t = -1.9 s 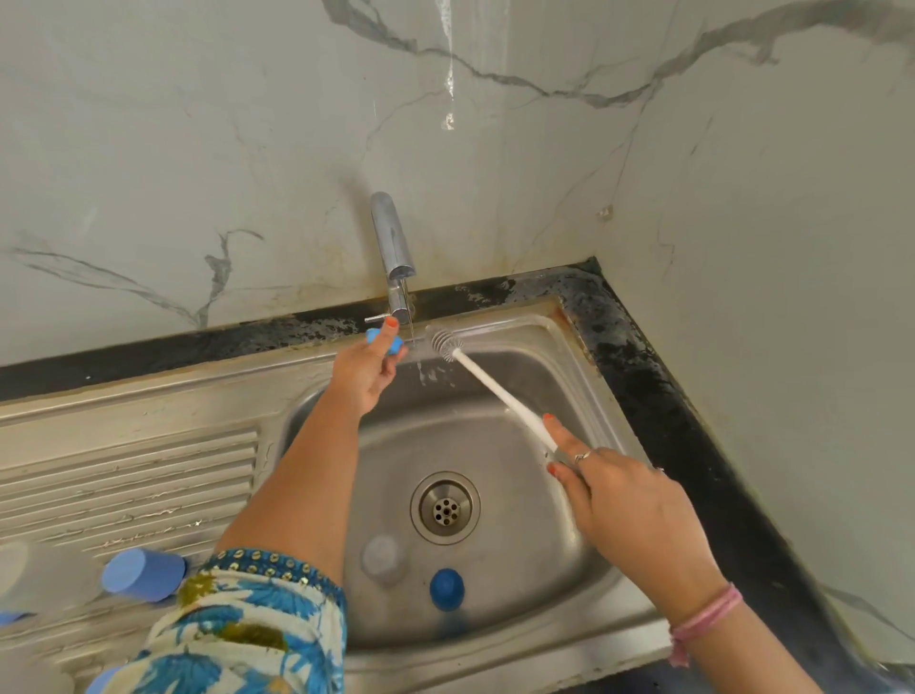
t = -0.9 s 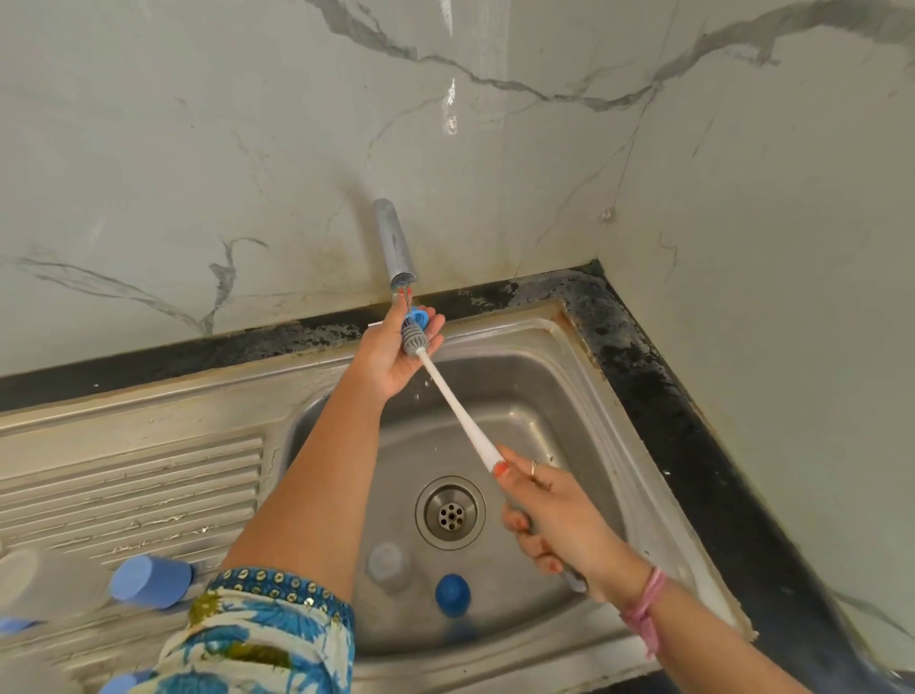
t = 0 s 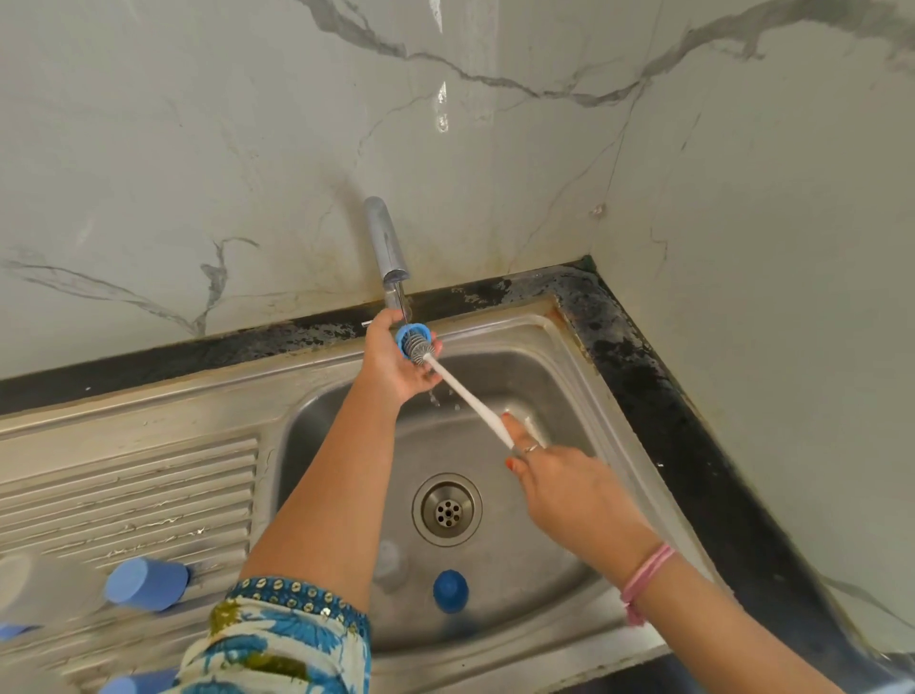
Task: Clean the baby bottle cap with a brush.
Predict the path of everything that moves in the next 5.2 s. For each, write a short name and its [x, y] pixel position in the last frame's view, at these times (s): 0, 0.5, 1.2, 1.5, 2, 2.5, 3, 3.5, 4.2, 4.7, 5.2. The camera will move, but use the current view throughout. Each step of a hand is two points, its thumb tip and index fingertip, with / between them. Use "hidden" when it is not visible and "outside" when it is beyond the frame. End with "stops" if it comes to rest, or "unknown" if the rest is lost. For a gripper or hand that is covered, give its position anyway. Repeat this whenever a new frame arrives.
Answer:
white and grey bottle brush: [497, 426] [513, 422] [497, 416] [507, 411] [505, 419] [502, 431] [502, 431] [487, 441] [515, 435] [510, 431] [491, 475]
light blue bottle ring cap: [413, 339] [421, 341] [407, 314] [421, 307] [420, 315] [417, 336] [420, 324] [403, 336] [401, 334] [400, 338] [385, 436]
chrome faucet lever: [369, 323] [369, 323] [369, 323] [369, 323] [369, 323] [369, 323] [369, 323] [369, 323] [376, 311] [385, 309] [392, 307]
left hand: [408, 313]/[424, 326] [409, 334]/[418, 341] [406, 281]/[419, 298] [405, 301]/[420, 309] [403, 314]/[417, 320] [415, 319]/[422, 333] [416, 303]/[429, 324] [407, 307]/[408, 316] [417, 318]/[398, 310] [421, 343]/[398, 314] [402, 457]/[375, 408]
right hand: [510, 454]/[502, 403] [528, 443]/[517, 402] [511, 446]/[499, 401] [520, 430]/[506, 398] [517, 439]/[503, 414] [515, 449]/[502, 417] [516, 449]/[495, 452] [509, 448]/[499, 465] [528, 453]/[523, 425] [530, 450]/[515, 412] [510, 500]/[497, 454]

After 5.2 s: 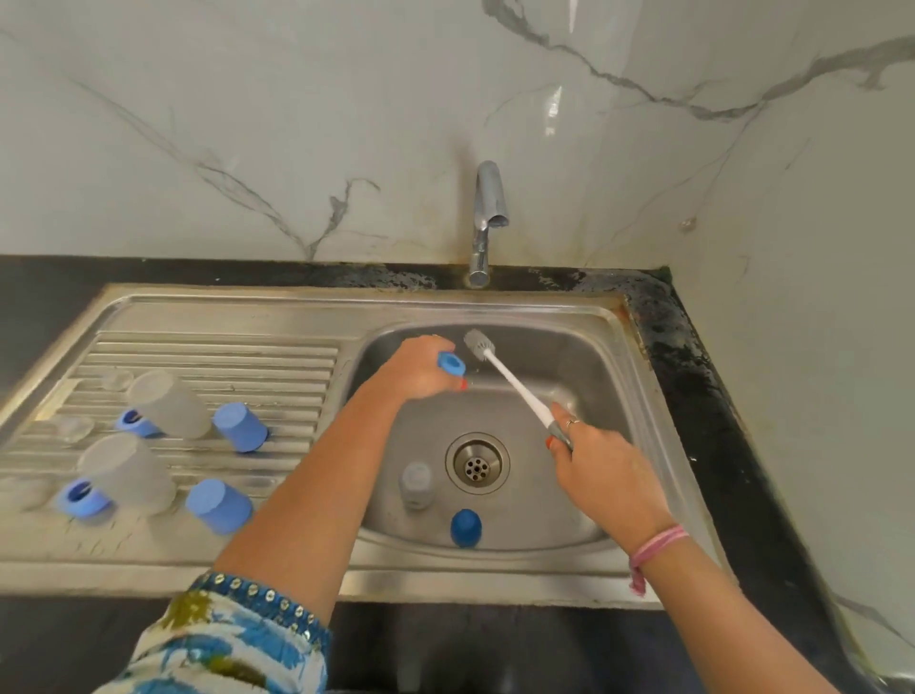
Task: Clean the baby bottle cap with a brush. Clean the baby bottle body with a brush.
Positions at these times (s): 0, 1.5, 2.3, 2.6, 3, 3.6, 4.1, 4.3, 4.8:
white and grey bottle brush: [539, 409] [363, 378] [512, 403] [559, 427] [544, 425] [559, 369] [562, 363] [565, 369] [576, 384]
light blue bottle ring cap: [452, 365] [169, 370] [175, 368] stops
small clear printed baby bottle: [416, 485] [416, 485] [416, 485] [416, 485] [436, 423] [466, 326] [459, 332] [477, 325] [483, 303]
left hand: [462, 386]/[446, 342] [180, 379]/[181, 347] [387, 351]/[390, 332] [447, 446]/[445, 409] [432, 484]/[433, 437] [488, 301]/[489, 254] [475, 301]/[458, 261] [497, 307]/[455, 268] [502, 307]/[480, 279]
right hand: [552, 431]/[548, 395] [365, 397]/[369, 379] [516, 421]/[514, 403] [568, 442]/[561, 428] [552, 439]/[547, 426] [563, 386]/[560, 370] [565, 380]/[566, 361] [567, 386]/[569, 366] [579, 403]/[581, 385]

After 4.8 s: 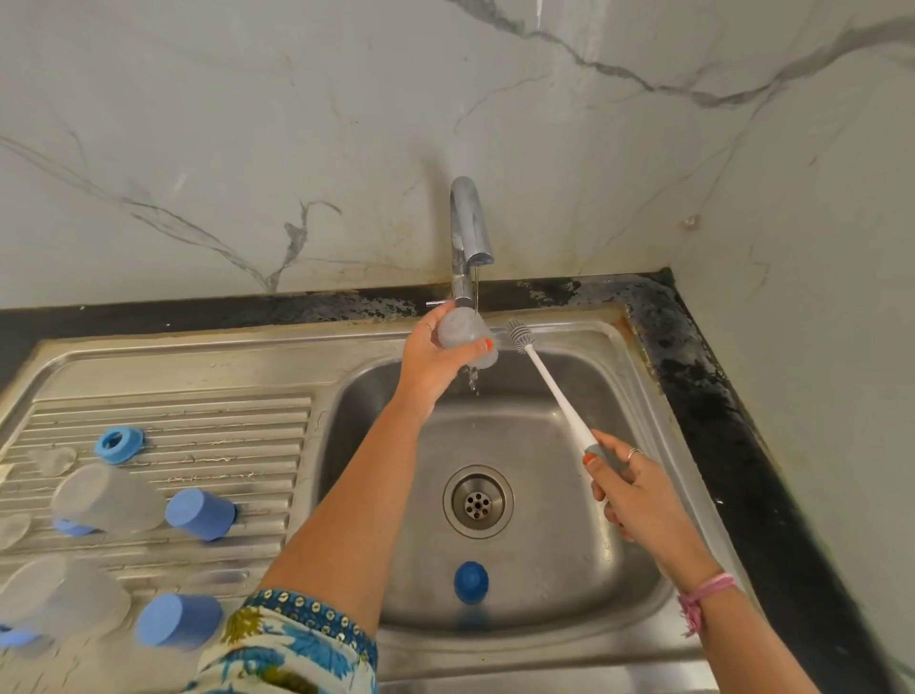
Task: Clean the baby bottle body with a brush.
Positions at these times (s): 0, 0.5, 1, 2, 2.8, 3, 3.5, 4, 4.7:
white and grey bottle brush: [580, 429] [599, 447] [567, 443] [547, 420] [551, 399] [560, 404] [567, 426] [588, 427] [587, 420]
small clear printed baby bottle: [467, 338] [444, 336] [457, 343] [474, 326] [440, 316] [440, 313] [438, 306] [451, 321] [438, 328]
left hand: [489, 344]/[462, 310] [430, 309]/[434, 327] [473, 302]/[460, 317] [452, 297]/[472, 322] [438, 302]/[445, 310] [439, 292]/[435, 303] [440, 279]/[433, 292] [440, 304]/[453, 312] [437, 300]/[433, 322]
right hand: [586, 454]/[586, 429] [615, 473]/[604, 439] [591, 472]/[575, 437] [564, 432]/[546, 424] [581, 450]/[560, 393] [582, 456]/[563, 395] [587, 464]/[575, 413] [616, 447]/[637, 486] [606, 460]/[596, 394]

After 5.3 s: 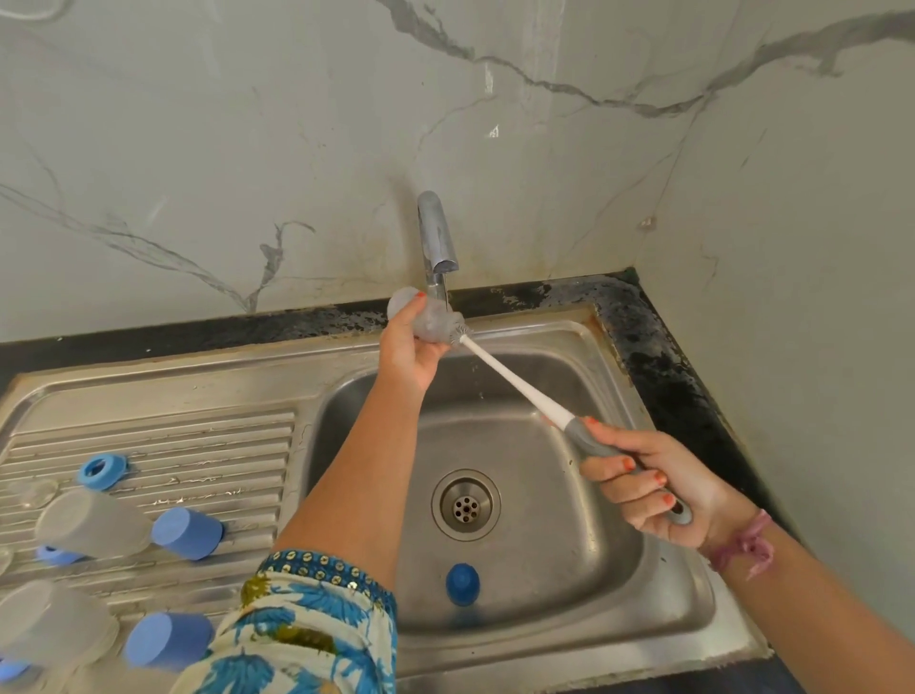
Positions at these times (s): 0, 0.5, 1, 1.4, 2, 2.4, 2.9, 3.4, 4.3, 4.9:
white and grey bottle brush: [555, 412] [521, 403] [493, 418] [484, 426] [494, 397] [482, 421] [490, 399] [494, 391] [540, 388] [540, 400]
small clear printed baby bottle: [426, 318] [424, 326] [417, 324] [410, 329] [428, 329] [407, 330] [418, 315] [425, 309] [415, 314] [417, 303]
left hand: [437, 304]/[435, 304] [441, 312]/[431, 311] [436, 308]/[409, 315] [429, 309]/[403, 322] [450, 320]/[418, 320] [429, 315]/[413, 322] [430, 303]/[418, 305] [441, 300]/[442, 300] [421, 304]/[411, 302] [428, 289]/[414, 294]
right hand: [579, 441]/[601, 473] [532, 435]/[527, 381] [498, 461]/[501, 404] [493, 475]/[495, 409] [501, 422]/[502, 374] [492, 468]/[493, 399] [501, 442]/[505, 376] [498, 412]/[498, 371] [583, 411]/[546, 355] [560, 422]/[549, 374]

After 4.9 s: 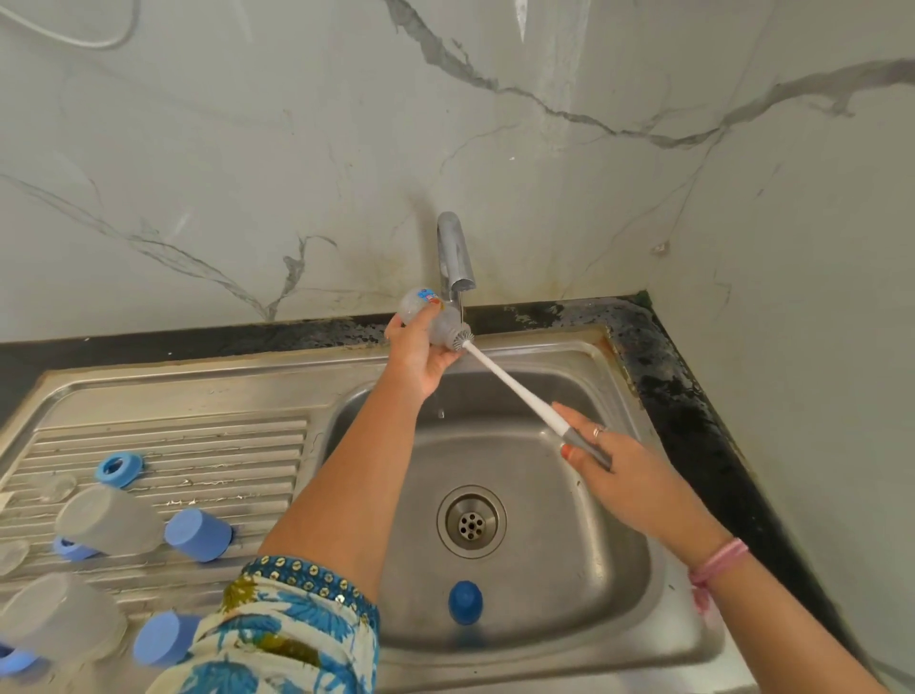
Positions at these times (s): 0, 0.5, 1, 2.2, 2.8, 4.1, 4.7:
white and grey bottle brush: [552, 418] [549, 427] [526, 410] [530, 440] [521, 432] [530, 408] [540, 410]
left hand: [444, 305]/[430, 309] [430, 306]/[436, 313] [461, 320]/[444, 320] [434, 310]/[434, 324] [439, 293]/[449, 311] [459, 293]/[464, 320] [440, 286]/[441, 311]
right hand: [571, 441]/[561, 393] [568, 449]/[559, 452] [534, 449]/[530, 388] [542, 473]/[536, 406] [537, 459]/[522, 436] [548, 440]/[534, 387] [550, 446]/[538, 400]

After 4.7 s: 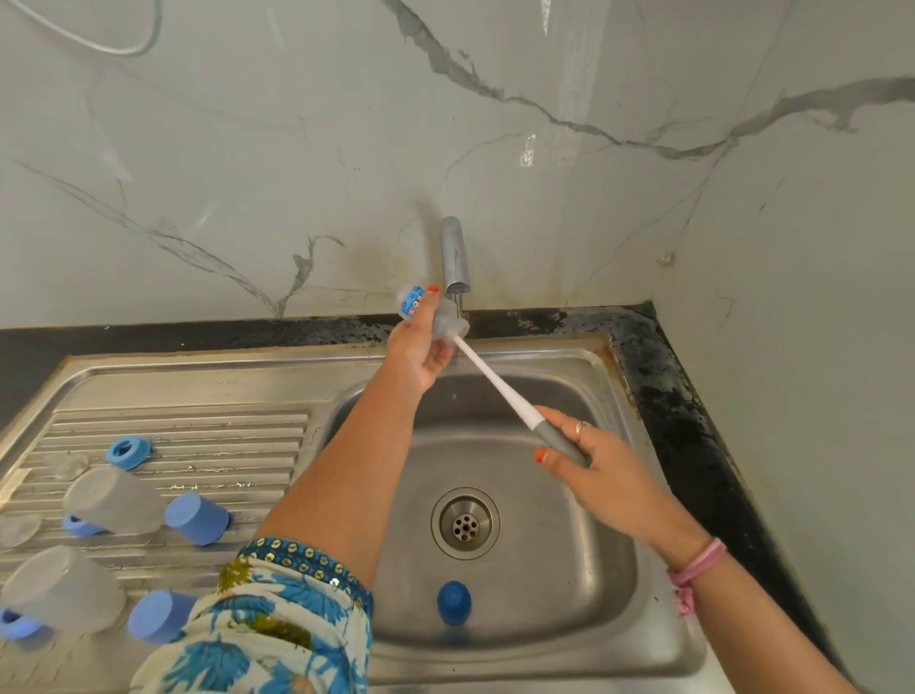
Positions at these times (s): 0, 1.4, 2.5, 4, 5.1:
white and grey bottle brush: [528, 414] [513, 417] [513, 404] [418, 474] [363, 470]
small clear printed baby bottle: [432, 313] [418, 321] [425, 321] [351, 382] [167, 448]
left hand: [439, 288]/[441, 313] [436, 309]/[420, 315] [455, 301]/[426, 318] [359, 407]/[333, 365] [197, 458]/[168, 433]
right hand: [535, 450]/[527, 404] [522, 454]/[525, 390] [529, 435]/[527, 372] [428, 506]/[431, 471] [365, 505]/[370, 485]

